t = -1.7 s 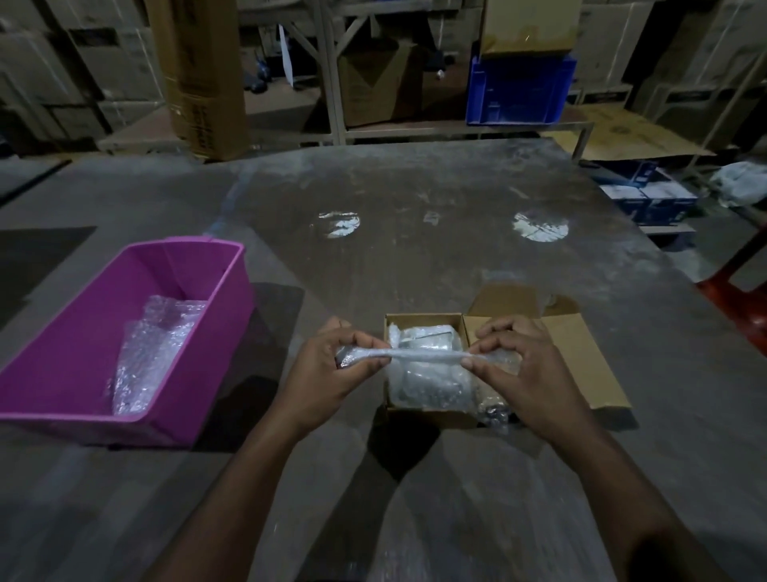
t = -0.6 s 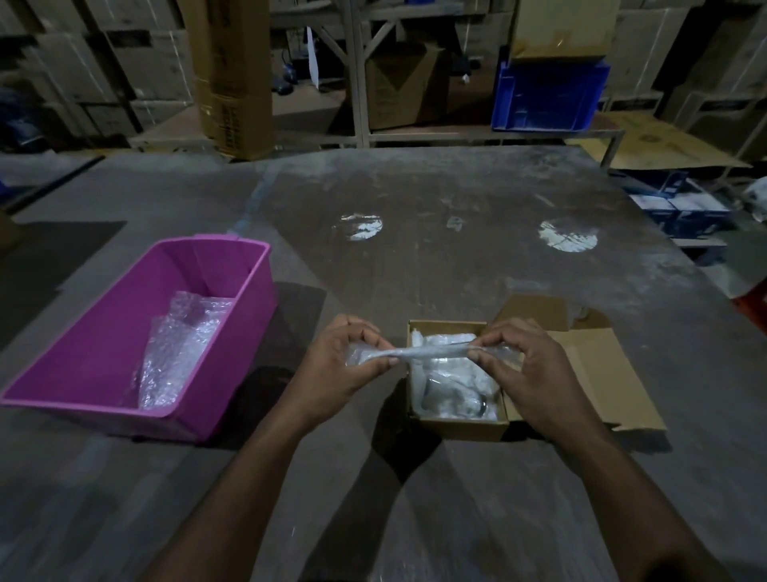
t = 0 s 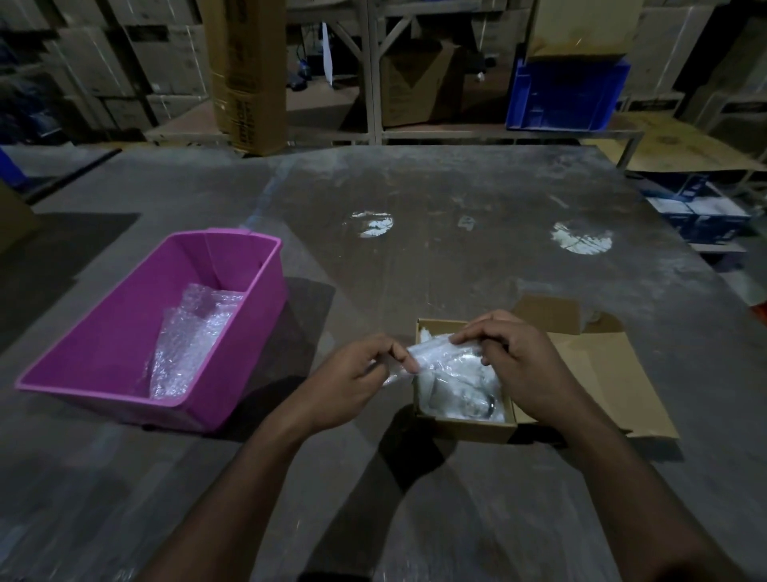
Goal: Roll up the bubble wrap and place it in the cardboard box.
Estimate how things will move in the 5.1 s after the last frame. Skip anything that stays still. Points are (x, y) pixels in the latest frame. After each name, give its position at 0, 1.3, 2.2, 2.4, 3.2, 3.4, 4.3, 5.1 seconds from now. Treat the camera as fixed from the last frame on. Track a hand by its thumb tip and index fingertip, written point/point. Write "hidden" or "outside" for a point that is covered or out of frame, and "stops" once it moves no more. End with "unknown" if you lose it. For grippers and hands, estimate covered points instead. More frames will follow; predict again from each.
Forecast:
bubble wrap sheet: (434, 353) (413, 351) (440, 336) (456, 332) (453, 362) (452, 363) (451, 370) (453, 370)
left hand: (384, 363)/(414, 372) (404, 346)/(412, 321) (434, 328)/(418, 300) (458, 342)/(446, 317) (442, 358)/(451, 354) (434, 354)/(444, 353) (434, 359)/(437, 354) (384, 331)/(388, 329)
right hand: (484, 341)/(452, 342) (433, 373)/(427, 345) (435, 352)/(432, 341) (479, 340)/(464, 338) (480, 365)/(461, 359) (482, 365)/(463, 361) (479, 377)/(459, 368) (428, 352)/(413, 354)

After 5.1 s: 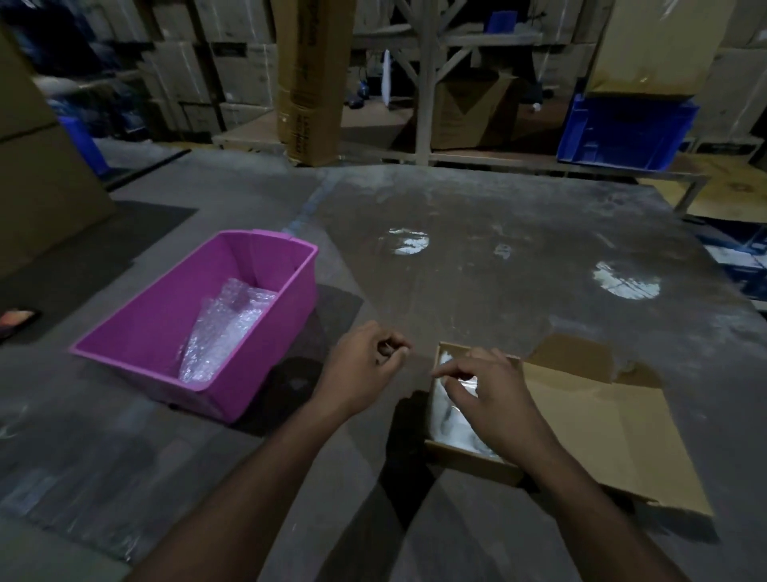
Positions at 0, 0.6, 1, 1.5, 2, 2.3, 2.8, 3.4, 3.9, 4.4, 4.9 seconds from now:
bubble wrap sheet: (223, 330) (223, 330) (223, 330) (229, 321) (210, 309) (252, 314) (312, 368) (391, 368) (450, 387) (450, 407) (459, 421)
left hand: (404, 349)/(408, 347) (176, 351)/(179, 346) (183, 343)/(184, 325) (185, 337)/(185, 314) (199, 292)/(202, 288) (245, 291)/(240, 291) (331, 316)/(319, 317) (377, 296)/(372, 255) (427, 341)/(405, 350) (402, 337)/(421, 336) (415, 333)/(422, 353)
right hand: (444, 377)/(430, 376) (254, 327)/(241, 330) (201, 355)/(216, 344) (215, 351)/(220, 348) (215, 282)/(223, 290) (264, 287)/(260, 298) (295, 381)/(352, 315) (460, 388)/(455, 388) (537, 346)/(541, 329) (531, 384)/(528, 360) (537, 387)/(520, 378)

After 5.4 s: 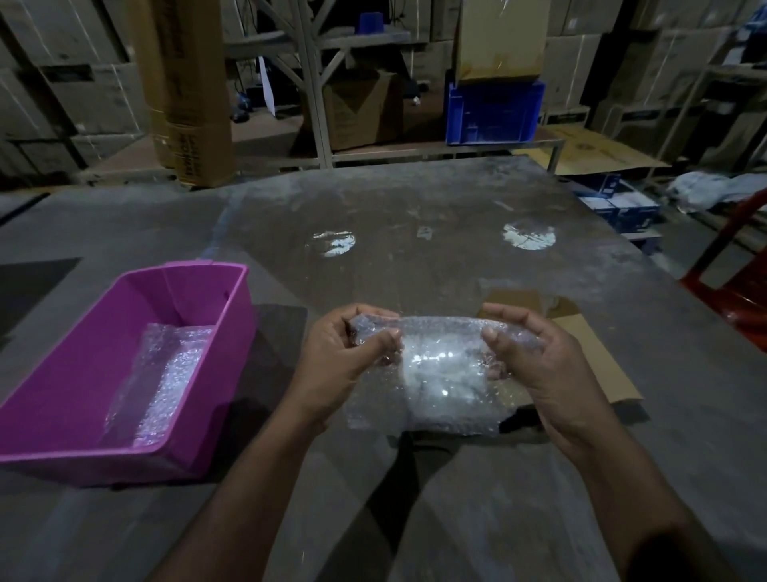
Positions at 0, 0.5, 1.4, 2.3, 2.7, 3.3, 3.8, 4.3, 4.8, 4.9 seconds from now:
bubble wrap sheet: (437, 370) (429, 368) (430, 345) (434, 342) (436, 350) (434, 336) (427, 333) (439, 325) stops
left hand: (394, 336)/(392, 324) (382, 318)/(400, 310) (384, 318)/(389, 315) (396, 327)/(390, 317) (386, 311)/(400, 300) (396, 325)/(389, 309) (389, 315)/(401, 299) (401, 323)/(395, 310) (397, 309)/(408, 298) (399, 310)/(406, 298)
right hand: (486, 332)/(485, 311) (487, 327)/(487, 312) (485, 318)/(489, 313) (476, 326)/(484, 319) (486, 317)/(475, 303) (478, 325)/(482, 314) (477, 326)/(466, 307) (481, 318)/(482, 306) (482, 315)/(481, 303) (475, 322)/(481, 293)

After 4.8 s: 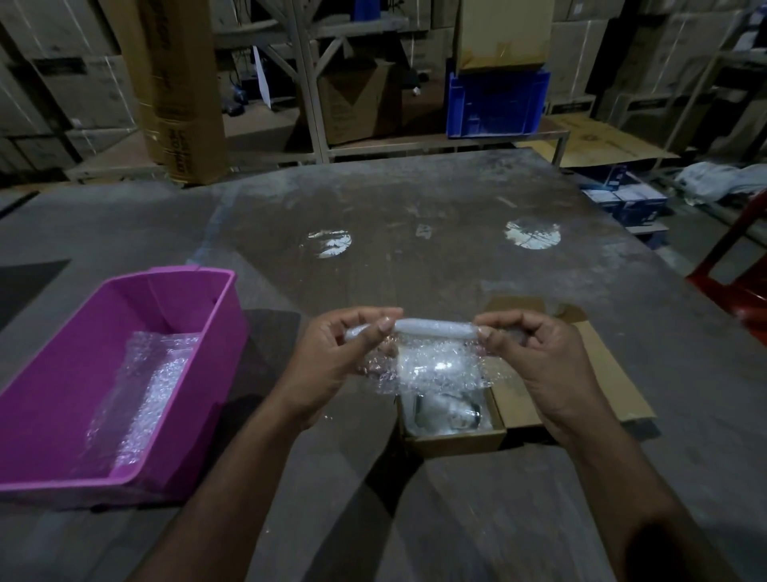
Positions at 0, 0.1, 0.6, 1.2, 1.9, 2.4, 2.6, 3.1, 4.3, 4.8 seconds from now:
bubble wrap sheet: (431, 341) (434, 340) (436, 330) (438, 323) (439, 331) (440, 323) (439, 325) (433, 344) stops
left hand: (388, 326)/(401, 313) (391, 327)/(400, 312) (388, 329)/(385, 324) (394, 323)/(399, 305) (402, 324)/(418, 336) (408, 323)/(402, 316) (415, 335)/(398, 329) (407, 346)/(407, 341) (403, 352)/(400, 347) (406, 354)/(404, 346)
right hand: (482, 332)/(482, 319) (475, 338)/(481, 306) (483, 326)/(474, 307) (480, 327)/(486, 311) (472, 337)/(479, 332) (469, 330)/(480, 322) (471, 322)/(481, 320) (465, 337)/(463, 333) (483, 365)/(470, 344) (471, 352)/(452, 341)

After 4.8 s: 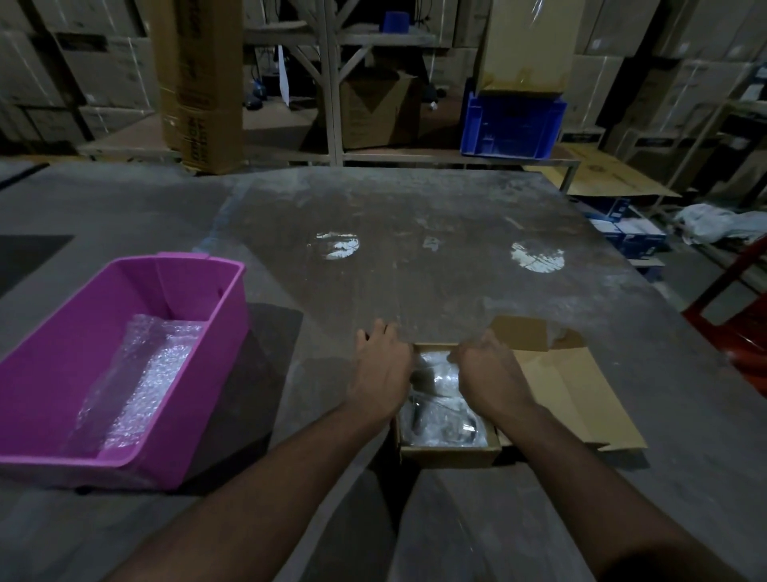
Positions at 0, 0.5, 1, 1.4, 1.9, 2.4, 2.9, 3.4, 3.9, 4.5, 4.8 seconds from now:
bubble wrap sheet: (140, 382) (140, 382) (140, 382) (140, 382) (140, 382) (140, 382) (140, 382) (126, 361) (96, 385) (60, 294) (50, 310)
bubble wrap sheet: hidden hidden hidden hidden hidden hidden hidden hidden (116, 385) (87, 297) (76, 311)
left hand: (407, 363)/(405, 354) (407, 363)/(396, 357) (405, 361)/(397, 361) (404, 362)/(398, 363) (340, 351)/(334, 350) (99, 379)/(93, 362) (82, 386)/(92, 365) (100, 397)/(103, 367) (80, 365)/(81, 350) (37, 270)/(49, 281) outside/(8, 250)
right hand: (472, 367)/(453, 354) (465, 365)/(445, 353) (480, 367)/(469, 330) (481, 383)/(474, 343) (383, 380)/(363, 363) (140, 379)/(124, 372) (140, 431)/(139, 392) (156, 384)/(156, 388) (151, 334)/(139, 347) (149, 312)/(154, 300) (172, 283)/(160, 293)

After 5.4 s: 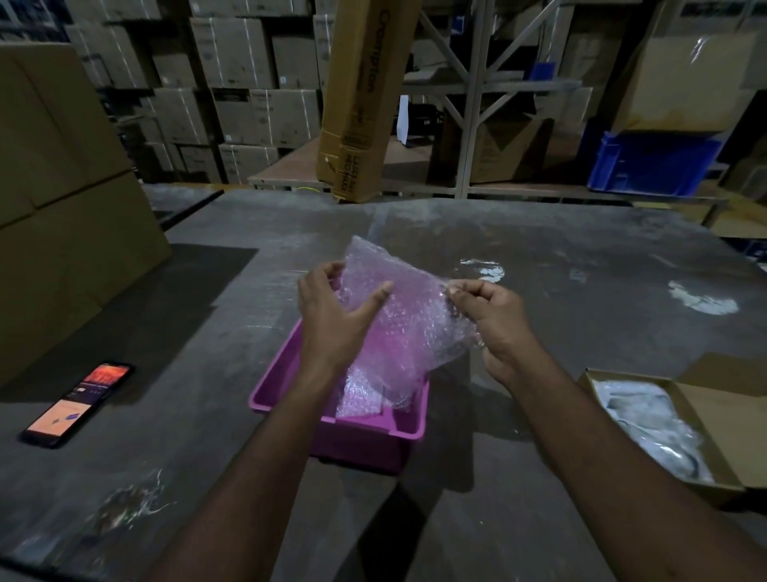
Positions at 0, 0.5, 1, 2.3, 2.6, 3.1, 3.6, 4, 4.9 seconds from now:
bubble wrap sheet: (405, 314) (433, 304) (484, 319) (473, 324) (510, 343) (538, 380) (562, 364) (570, 378) (425, 277)
bubble wrap sheet: (393, 330) (418, 334) (385, 321) (467, 336) (506, 351) (531, 388) (551, 374) (559, 388) (416, 286)
left hand: (387, 283)/(341, 263) (437, 318)/(403, 286) (345, 296)/(346, 297) (405, 311)/(406, 303) (466, 324)/(442, 287) (497, 336)/(486, 324) (494, 351)/(478, 340) (500, 343)/(496, 321) (372, 394)/(384, 386)
right hand: (448, 292)/(449, 288) (452, 301)/(445, 292) (537, 305)/(534, 298) (506, 292)/(506, 289) (543, 291)/(530, 293) (576, 328)/(568, 317) (622, 328)/(613, 317) (637, 337)/(633, 323) (449, 280)/(444, 264)

